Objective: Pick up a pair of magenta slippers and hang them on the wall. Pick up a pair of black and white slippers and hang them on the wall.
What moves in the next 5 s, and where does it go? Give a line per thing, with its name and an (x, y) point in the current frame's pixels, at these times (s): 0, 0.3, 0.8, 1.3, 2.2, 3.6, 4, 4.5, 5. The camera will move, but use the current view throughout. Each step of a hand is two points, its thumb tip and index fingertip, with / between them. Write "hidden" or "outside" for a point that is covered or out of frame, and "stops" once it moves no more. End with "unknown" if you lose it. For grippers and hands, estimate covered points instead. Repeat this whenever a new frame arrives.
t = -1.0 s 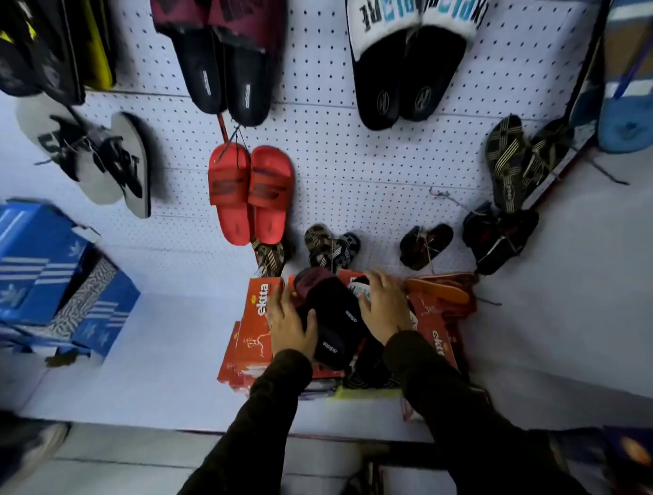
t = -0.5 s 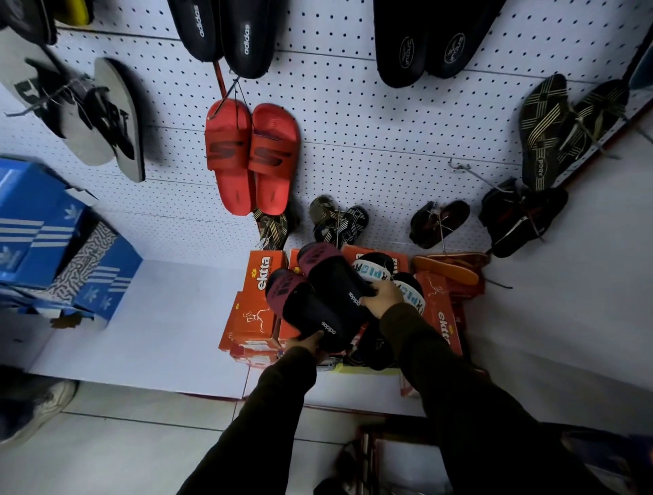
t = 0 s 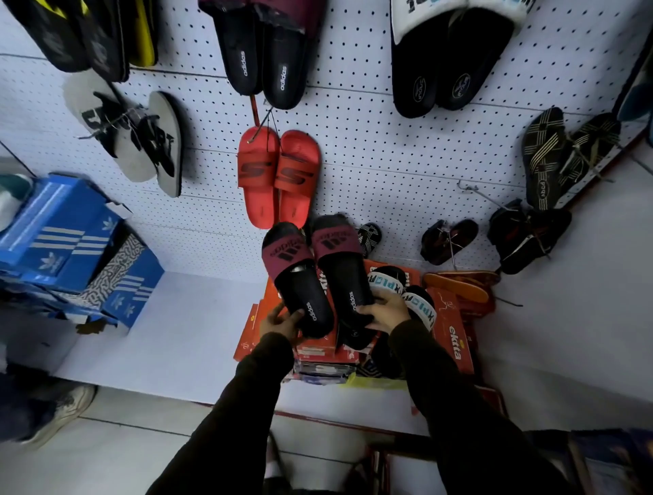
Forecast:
magenta and black slippers pair: (319, 276) (298, 209) (245, 34) outside (238, 16) stops
black and white slippers pair: (401, 311) (401, 311) (401, 311) (401, 311) hidden (403, 288) (432, 204) (488, 56) (495, 1)
left hand: (304, 312)/(290, 304) (273, 259)/(261, 241) (207, 123)/(186, 93) (180, 46)/(169, 25) (264, 204)/(261, 195) (366, 313)/(356, 307) (379, 246)/(367, 234) (404, 143)/(388, 126) (420, 78)/(401, 72)
right hand: (355, 314)/(363, 295) (332, 269)/(347, 246) (294, 139)/(318, 114) (275, 76)/(301, 54) (320, 206)/(325, 194) (410, 338)/(418, 323) (438, 272)/(452, 251) (498, 161)/(523, 130) (519, 101)/(535, 73)

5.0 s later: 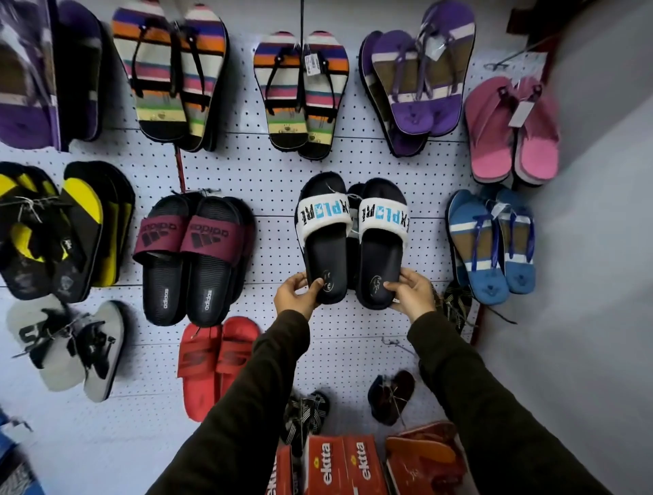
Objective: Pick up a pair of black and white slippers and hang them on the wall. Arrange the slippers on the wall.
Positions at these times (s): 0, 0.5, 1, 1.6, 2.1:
black and white slippers pair: (353, 239) (343, 243) (342, 242) stops
left hand: (319, 281)/(308, 277) (319, 264)/(307, 241) (342, 263)/(330, 233) (195, 265)/(186, 237) (190, 268)/(178, 238)
right hand: (386, 288)/(391, 270) (374, 270)/(387, 234) (363, 271)/(371, 236) (227, 272)/(235, 233) (211, 276)/(214, 238)

